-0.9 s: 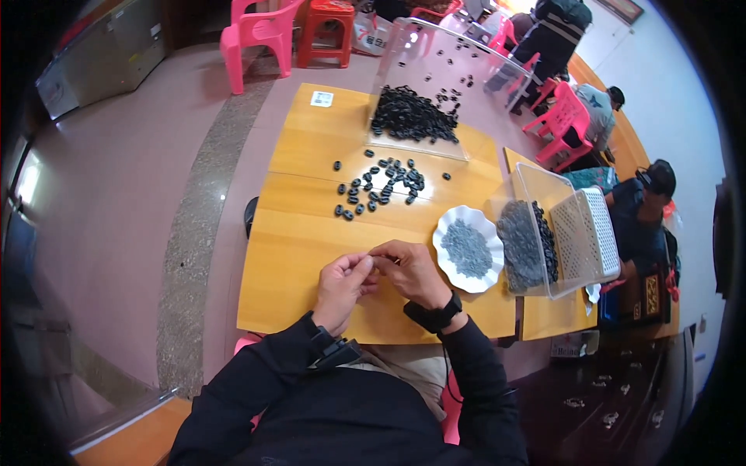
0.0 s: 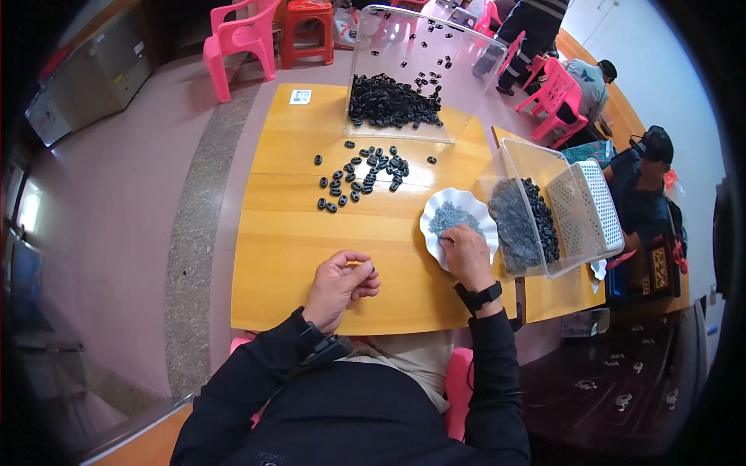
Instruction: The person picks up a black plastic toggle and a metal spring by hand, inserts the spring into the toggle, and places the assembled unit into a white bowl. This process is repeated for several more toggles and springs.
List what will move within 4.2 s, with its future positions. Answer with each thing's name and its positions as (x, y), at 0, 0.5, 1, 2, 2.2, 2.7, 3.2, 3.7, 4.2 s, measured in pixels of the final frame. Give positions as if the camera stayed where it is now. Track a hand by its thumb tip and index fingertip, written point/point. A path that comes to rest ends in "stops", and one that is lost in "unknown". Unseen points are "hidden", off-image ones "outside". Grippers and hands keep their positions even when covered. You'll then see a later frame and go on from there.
small metal spring: hidden hidden hidden (450, 247) (407, 264) (376, 266) stops
left hand: (367, 263)/(369, 261) (372, 267)/(376, 261) (377, 277)/(375, 269) (372, 270)/(373, 267) (369, 267)/(373, 264) stops
right hand: (446, 240)/(445, 239) (448, 238)/(450, 241) (447, 238)/(449, 239) (457, 237)/(456, 236) (414, 260)/(411, 255) (383, 270)/(385, 264) (385, 267)/(383, 262) (380, 268)/(376, 265) (387, 263)/(382, 261)

